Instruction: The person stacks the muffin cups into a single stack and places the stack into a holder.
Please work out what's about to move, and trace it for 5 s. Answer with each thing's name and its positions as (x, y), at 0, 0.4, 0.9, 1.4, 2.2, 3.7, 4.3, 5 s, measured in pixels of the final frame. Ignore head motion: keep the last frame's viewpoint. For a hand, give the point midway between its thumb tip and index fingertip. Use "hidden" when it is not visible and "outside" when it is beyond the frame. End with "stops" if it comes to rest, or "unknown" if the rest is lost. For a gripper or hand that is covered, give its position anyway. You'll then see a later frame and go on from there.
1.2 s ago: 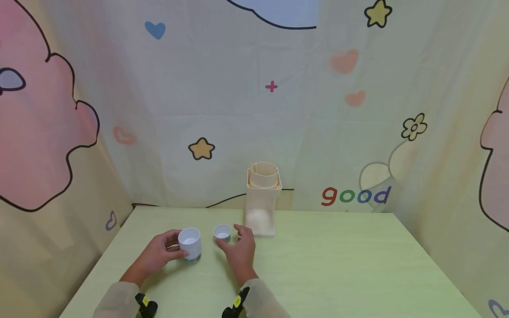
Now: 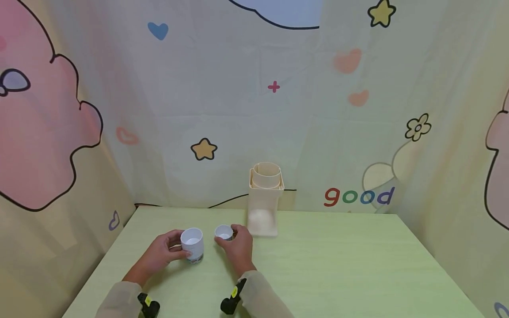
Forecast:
single white muffin cup: (224, 234) (224, 234) (226, 235) (226, 234) (205, 230) (191, 237) stops
right hand: (228, 228) (229, 229) (230, 229) (231, 228) (212, 224) (199, 230) stops

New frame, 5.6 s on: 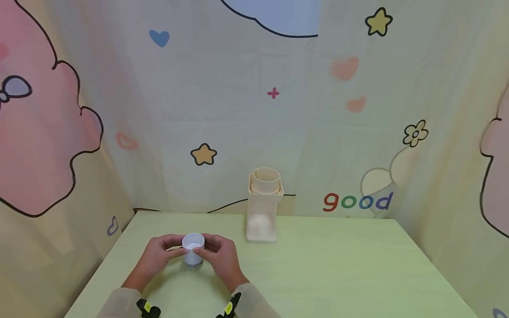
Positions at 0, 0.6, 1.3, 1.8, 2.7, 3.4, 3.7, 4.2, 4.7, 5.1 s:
stack of white muffin cups: (193, 253) (194, 252) (202, 242) (210, 231) (223, 213) (233, 199) (238, 192) (246, 181) (255, 169) (263, 164)
single white muffin cup: (193, 242) (194, 241) (202, 231) (210, 220) (223, 201) (233, 187) (238, 181) (246, 169) (256, 157) (264, 152)
left hand: (196, 238) (197, 236) (203, 226) (211, 216) (223, 199) (231, 186) (237, 181) (244, 170) (253, 158) (260, 155)
right hand: (202, 236) (204, 236) (212, 227) (220, 216) (233, 199) (241, 186) (247, 180) (255, 170) (264, 159) (271, 155)

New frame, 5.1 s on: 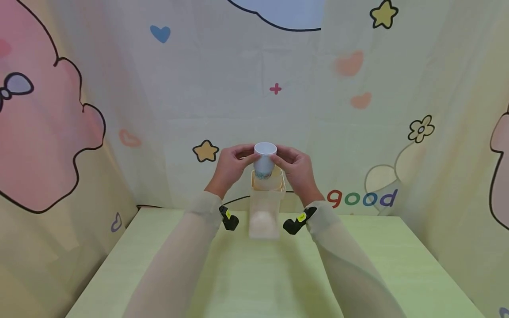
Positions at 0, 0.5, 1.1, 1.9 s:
stack of white muffin cups: (265, 161) (271, 160) (271, 166) (269, 171)
single white muffin cup: (266, 149) (272, 150) (271, 156) (269, 165)
left hand: (262, 152) (268, 152) (268, 158) (266, 166)
right hand: (273, 152) (279, 152) (277, 158) (275, 165)

